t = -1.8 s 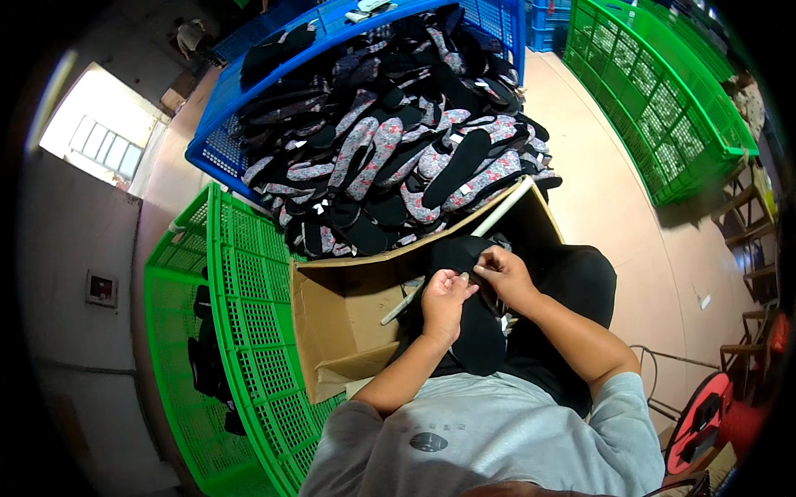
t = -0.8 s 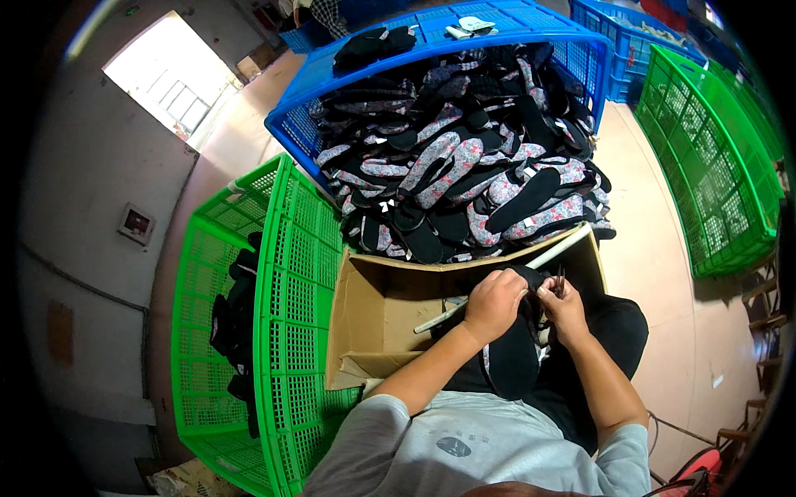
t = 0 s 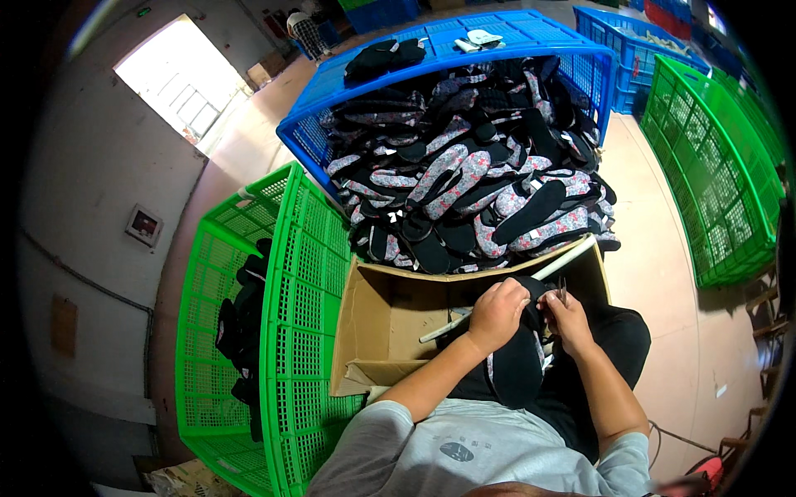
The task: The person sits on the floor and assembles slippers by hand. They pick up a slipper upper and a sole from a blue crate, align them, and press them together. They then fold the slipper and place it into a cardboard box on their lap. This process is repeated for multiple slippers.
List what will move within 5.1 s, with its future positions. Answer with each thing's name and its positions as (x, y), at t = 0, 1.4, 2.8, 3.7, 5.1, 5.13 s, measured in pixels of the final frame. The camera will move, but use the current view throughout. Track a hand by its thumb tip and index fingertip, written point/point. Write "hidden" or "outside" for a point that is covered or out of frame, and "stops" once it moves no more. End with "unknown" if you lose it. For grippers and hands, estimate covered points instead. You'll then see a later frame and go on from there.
small black thread snips: (561, 293) (559, 294) (539, 306) (530, 308) (546, 311) (546, 311)
left hand: (524, 302)/(525, 297) (521, 301)/(520, 298) (519, 291)/(518, 292) (523, 293)/(522, 292) (500, 312)/(496, 296) (500, 313)/(496, 297)
right hand: (550, 294)/(542, 302) (551, 296)/(542, 298) (543, 312)/(544, 313) (533, 314)/(538, 308) (530, 322)/(543, 300) (531, 321)/(543, 299)

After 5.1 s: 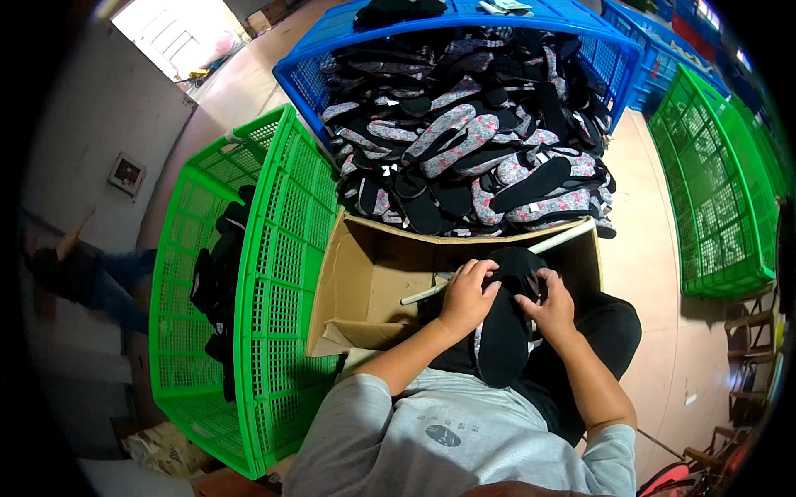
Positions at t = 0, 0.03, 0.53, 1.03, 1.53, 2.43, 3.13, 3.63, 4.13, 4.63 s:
black slipper with floral lining: (504, 328) (503, 328) (498, 323) (527, 321) (526, 317) (540, 309) (484, 279) (484, 297) (474, 274) (467, 271)
small black thread snips: (542, 288) (542, 288) (543, 289) (568, 278) (573, 278) (558, 278) (563, 286) (570, 295) (582, 300) (575, 300)
left hand: (495, 284)/(493, 266) (495, 284)/(493, 267) (477, 278)/(476, 271) (506, 297)/(497, 284) (503, 297)/(493, 282) (536, 315)/(542, 315) (488, 281)/(484, 293) (504, 305)/(500, 310) (477, 286)/(482, 271) (480, 283)/(482, 271)
right hand: (524, 297)/(540, 277) (525, 297)/(540, 276) (533, 296)/(542, 292) (553, 280)/(558, 278) (558, 278)/(564, 276) (541, 279)/(549, 280) (548, 291)/(543, 280) (549, 289)/(551, 293) (566, 291)/(564, 299) (559, 293)/(559, 299)

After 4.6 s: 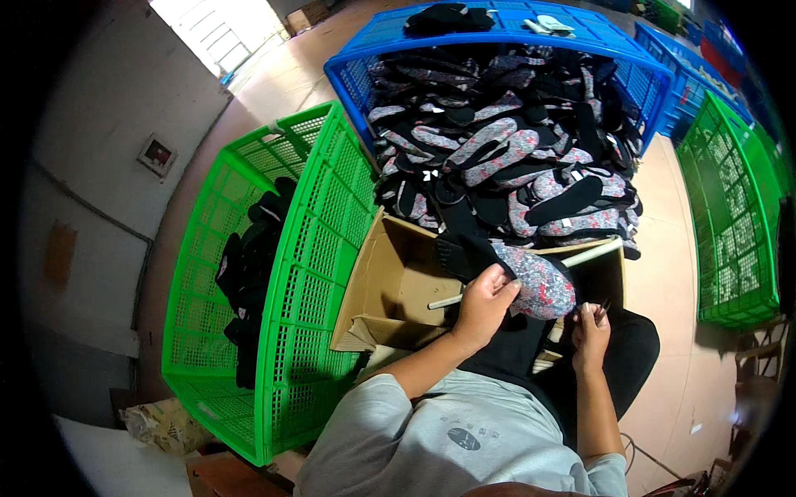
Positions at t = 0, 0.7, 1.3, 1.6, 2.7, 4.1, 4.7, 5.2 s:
black slipper with floral lining: (507, 273) (513, 271) (520, 283) (524, 284) (605, 311) (549, 336) (547, 307) (547, 299)
small black thread snips: (602, 312) (603, 314) (597, 316) (597, 314) (629, 327) (559, 334) (574, 286) (575, 278)
left hand: (519, 285)/(521, 274) (527, 284)/(527, 276) (532, 294)/(534, 286) (534, 294)/(534, 287) (593, 290)/(604, 294) (530, 324)/(526, 321) (530, 322)/(523, 302) (534, 319)/(526, 301)
right hand: (588, 304)/(587, 310) (587, 306)/(584, 306) (582, 307)/(581, 308) (583, 306)/(580, 306) (612, 329)/(626, 316) (540, 334)/(543, 334) (553, 289)/(551, 290) (552, 280)/(552, 284)

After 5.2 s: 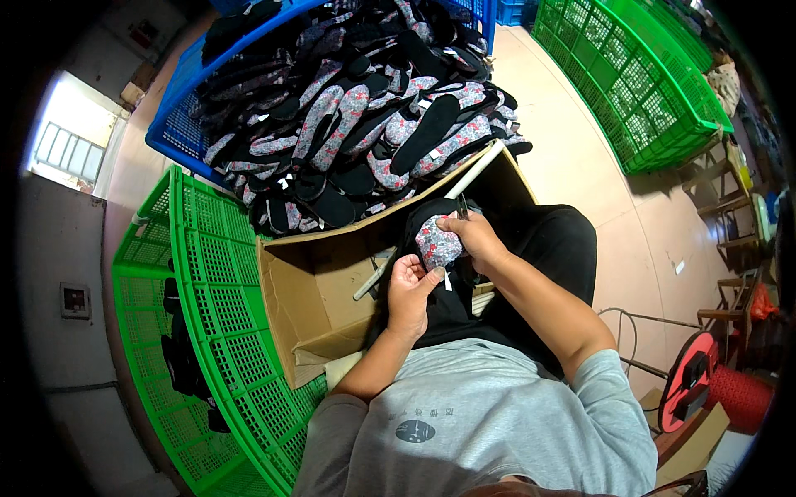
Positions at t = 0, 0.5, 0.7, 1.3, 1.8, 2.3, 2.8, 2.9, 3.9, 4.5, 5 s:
black slipper with floral lining: (444, 242) (444, 242) (443, 244) (440, 243) (442, 234) (443, 240) (453, 254) (452, 253) (433, 241) (421, 239) (455, 225)
small black thread snips: (463, 207) (463, 218) (463, 225) (461, 233) (470, 230) (472, 234) (479, 233) (477, 234) (454, 238) (471, 243) (493, 219)
left hand: (439, 270)/(424, 256) (433, 272)/(423, 261) (429, 272)/(422, 262) (432, 267)/(427, 259) (420, 245)/(419, 226) (452, 268)/(442, 243) (450, 272)/(447, 247) (449, 270)/(446, 245) (414, 211)/(413, 206) (393, 242)/(392, 229) (440, 239)/(433, 215)
right hand: (440, 221)/(442, 225) (441, 224)/(444, 229) (441, 228)/(446, 230) (442, 231)/(447, 233) (451, 236)/(450, 237) (460, 247)/(458, 245) (465, 247)/(476, 238) (464, 246)/(476, 241) (441, 246)/(458, 247) (458, 246)/(462, 251) (484, 229)/(471, 210)

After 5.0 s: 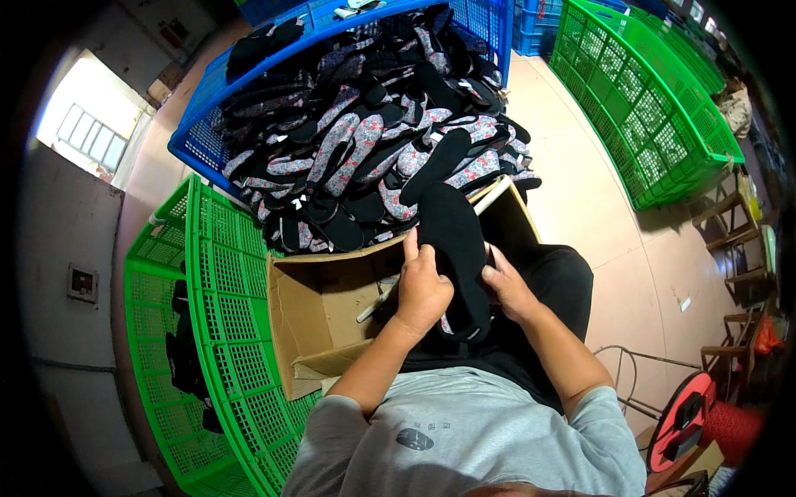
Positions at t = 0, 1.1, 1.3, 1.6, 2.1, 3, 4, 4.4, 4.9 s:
black slipper with floral lining: (453, 261) (453, 262) (453, 278) (473, 299) (482, 301) (476, 306) (476, 296) (459, 284) (448, 285)
small black thread snips: (490, 257) (493, 255) (494, 255) (514, 252) (522, 248) (518, 256) (532, 242) (523, 243) (511, 252)
left hand: (437, 273)/(433, 250) (441, 225)/(415, 211) (432, 228)/(424, 221) (473, 251)/(460, 249) (480, 246)/(474, 263) (478, 247)/(481, 263) (480, 302)/(488, 285) (464, 311)/(462, 279) (469, 273)/(481, 272)
right hand: (479, 268)/(471, 247) (461, 294)/(480, 238) (477, 273)/(489, 240) (501, 250)/(493, 245) (513, 243)/(500, 248) (507, 252)/(498, 262) (523, 234)/(502, 242) (513, 235)/(491, 238) (495, 248)/(479, 248)

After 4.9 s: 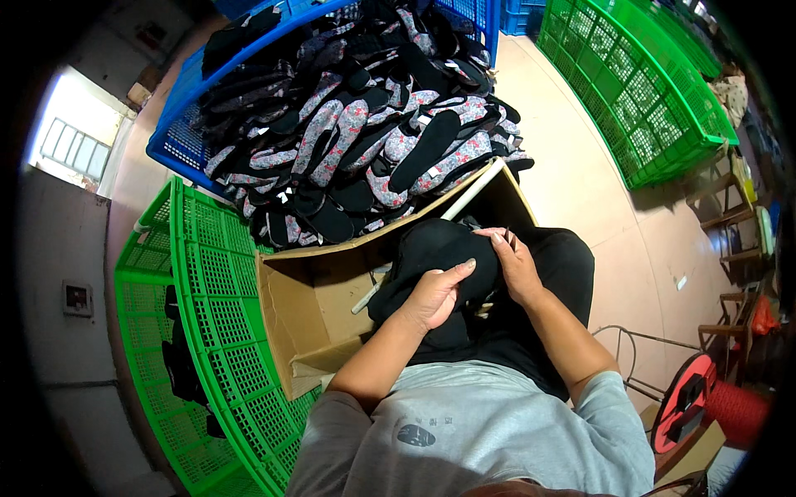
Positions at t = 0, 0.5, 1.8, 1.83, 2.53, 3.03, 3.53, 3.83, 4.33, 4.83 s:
black slipper with floral lining: (445, 276) (439, 277) (464, 289) (464, 294) (434, 247) (430, 233) (426, 237) (433, 236) (349, 240) (158, 399)
small black thread snips: (510, 239) (510, 246) (557, 240) (559, 241) (510, 254) (483, 279) (476, 279) (484, 277) (499, 251) (490, 250)
left hand: (466, 262)/(478, 260) (469, 273)/(476, 282) (413, 283)/(428, 287) (419, 289)/(434, 293) (435, 257)/(446, 257) (422, 236)/(431, 237) (417, 240)/(426, 241) (432, 248)/(436, 249) (351, 261)/(372, 266) (235, 282)/(233, 275)
right hand: (493, 236)/(476, 236) (492, 241)/(484, 247) (538, 233)/(522, 237) (539, 235)/(523, 239) (497, 256)/(489, 238) (465, 298)/(462, 280) (458, 301)/(471, 287) (461, 289)/(477, 282) (478, 253)/(472, 251) (474, 253)/(469, 256)

